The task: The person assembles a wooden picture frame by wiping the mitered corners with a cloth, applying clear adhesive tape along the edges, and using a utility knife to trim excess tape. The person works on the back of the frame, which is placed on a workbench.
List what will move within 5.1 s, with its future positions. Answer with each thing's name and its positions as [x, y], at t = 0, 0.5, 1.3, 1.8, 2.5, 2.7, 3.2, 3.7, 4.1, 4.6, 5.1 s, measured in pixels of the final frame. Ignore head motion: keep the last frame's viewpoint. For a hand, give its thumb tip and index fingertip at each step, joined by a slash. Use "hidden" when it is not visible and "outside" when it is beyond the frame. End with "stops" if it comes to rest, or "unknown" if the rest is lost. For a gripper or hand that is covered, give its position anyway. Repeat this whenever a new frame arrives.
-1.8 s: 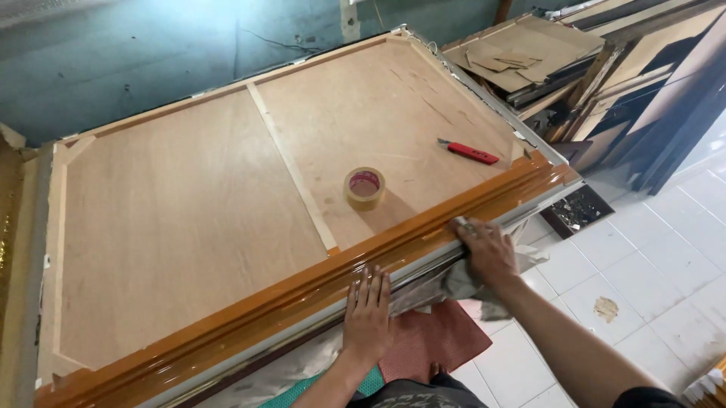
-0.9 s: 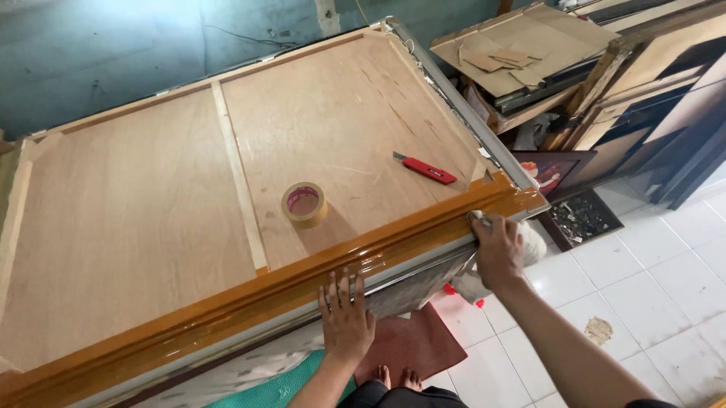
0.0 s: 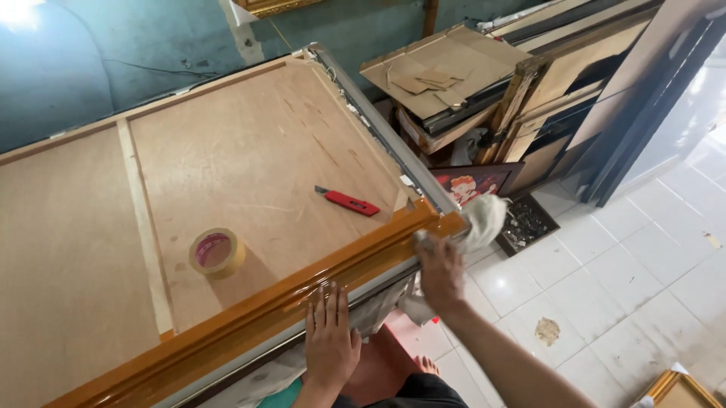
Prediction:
grey-white cloth: [476, 224] [500, 249] [487, 259] [519, 229] [486, 263] [506, 221] [485, 264] [489, 270] [492, 282] [424, 294] [399, 320]
left hand: [352, 329]/[344, 289] [446, 275]/[440, 240] [461, 270]/[456, 225] [454, 275]/[457, 233] [451, 276]/[451, 237] [456, 280]/[454, 236] [454, 281]/[451, 236] [449, 281]/[449, 238] [432, 285]/[438, 247] [306, 355]/[301, 316] [271, 378]/[264, 343]
right hand: [429, 260]/[415, 237] [481, 216]/[467, 206] [488, 231]/[464, 213] [475, 245]/[460, 224] [476, 229]/[455, 229] [474, 236]/[454, 232] [468, 239]/[452, 229] [486, 235]/[467, 216] [479, 240]/[464, 224] [365, 312]/[340, 292] [328, 335]/[303, 308]

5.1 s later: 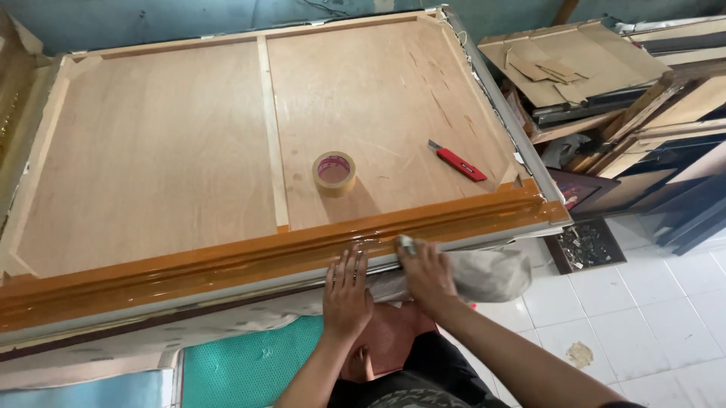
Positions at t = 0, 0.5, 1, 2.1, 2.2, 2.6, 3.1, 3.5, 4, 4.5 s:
grey-white cloth: [488, 273] [450, 280] [631, 247] [419, 290] [384, 310] [313, 306] [295, 330] [169, 372] outside outside
red utility knife: [458, 162] [458, 162] [458, 162] [458, 162] [458, 162] [458, 162] [416, 150] [167, 291] outside outside
left hand: [361, 286]/[367, 253] [411, 291]/[406, 249] [467, 274]/[471, 233] [330, 315]/[313, 272] [317, 317]/[304, 287] [327, 296]/[319, 263] [284, 275]/[266, 254] [152, 331]/[132, 300] outside outside
right hand: [414, 268]/[398, 238] [477, 262]/[457, 227] [584, 237]/[580, 211] [355, 280]/[331, 258] [318, 280]/[301, 258] [377, 210]/[376, 198] [400, 158]/[417, 154] [141, 287]/[146, 285] outside outside

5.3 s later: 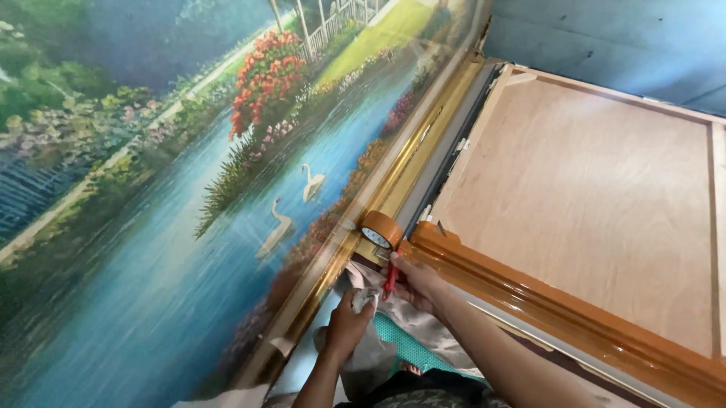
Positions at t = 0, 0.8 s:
grey-white cloth: [365, 346] [371, 301]
red utility knife: [391, 274] [510, 229]
left hand: [370, 303]/[366, 296] [391, 277]/[381, 256]
right hand: [393, 255]/[390, 270] [504, 236]/[512, 220]

